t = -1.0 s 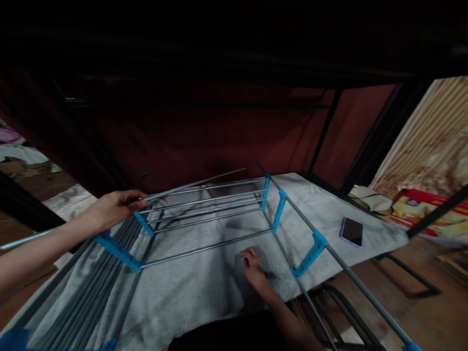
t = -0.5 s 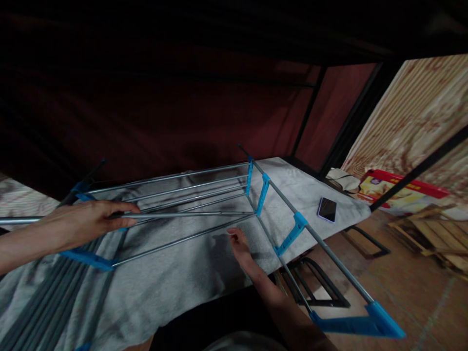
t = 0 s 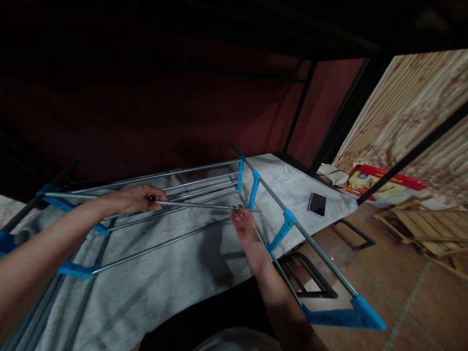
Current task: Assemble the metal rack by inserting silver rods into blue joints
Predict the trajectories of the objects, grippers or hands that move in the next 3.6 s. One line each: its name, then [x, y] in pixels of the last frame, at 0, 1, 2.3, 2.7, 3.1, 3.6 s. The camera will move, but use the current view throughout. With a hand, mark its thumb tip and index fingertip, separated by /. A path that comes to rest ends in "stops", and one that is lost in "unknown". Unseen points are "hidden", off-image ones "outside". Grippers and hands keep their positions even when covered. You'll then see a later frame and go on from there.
silver metal rod: [165, 203] [174, 235] [176, 234] [175, 233] [175, 238] [167, 241]
left hand: [174, 199]/[168, 200] [171, 238]/[172, 236] [175, 232]/[178, 230] [176, 233]/[179, 232] [175, 238]/[179, 231] [123, 254]/[128, 248]
right hand: [241, 210]/[241, 209] [229, 210]/[229, 212] [250, 210]/[250, 200] [250, 210]/[251, 202] [225, 226]/[226, 213] [202, 229]/[194, 228]

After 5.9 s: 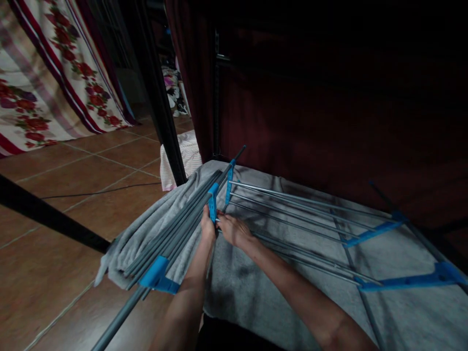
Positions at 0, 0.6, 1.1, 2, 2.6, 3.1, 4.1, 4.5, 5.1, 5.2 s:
silver metal rod: [269, 241] [276, 244] [277, 241] stops
metal rack frame with blue joints: [276, 236] hidden hidden hidden [276, 229] [275, 229] [277, 232] [277, 233] [293, 237] [293, 237]

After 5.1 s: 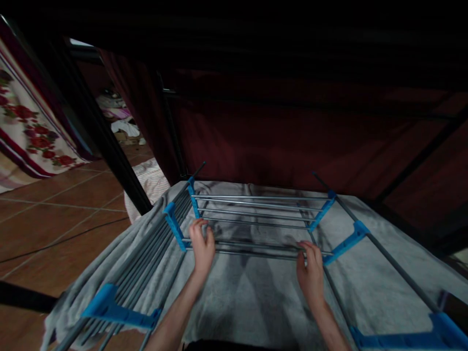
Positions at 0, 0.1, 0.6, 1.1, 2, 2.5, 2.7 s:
left hand: [208, 231]/[208, 223] [200, 215]/[195, 208] [195, 193]/[194, 187] [194, 189]/[194, 186] [195, 189]/[194, 185] [212, 196]/[209, 186] [213, 191]/[217, 186]
right hand: [302, 256]/[297, 246] [288, 236]/[282, 225] [226, 198]/[221, 193] [225, 192]/[219, 190] stops

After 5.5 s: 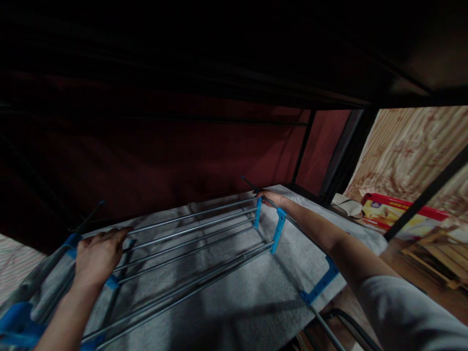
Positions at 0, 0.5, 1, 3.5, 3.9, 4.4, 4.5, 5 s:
left hand: [121, 238]/[130, 228] [123, 236]/[130, 229] [121, 238]/[131, 229] [74, 248]/[69, 255] [107, 233]/[93, 224] [182, 350]/[192, 322] [170, 350]/[175, 320] [184, 303]/[187, 290]
right hand: [255, 198]/[254, 194] [255, 197]/[254, 193] [253, 193]/[253, 192] [253, 197]/[254, 198] [250, 188]/[254, 184] [256, 276]/[246, 272] [273, 276]/[265, 267] [278, 258]/[272, 252]

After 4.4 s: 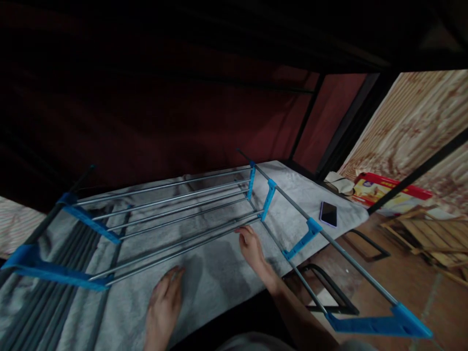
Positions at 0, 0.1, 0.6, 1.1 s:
left hand: [177, 289]/[185, 270] [167, 289]/[170, 268] [179, 257]/[182, 248] [179, 257]/[182, 249]
right hand: [243, 238]/[233, 234] [258, 239]/[252, 232] [266, 226]/[261, 220] [266, 226]/[260, 220]

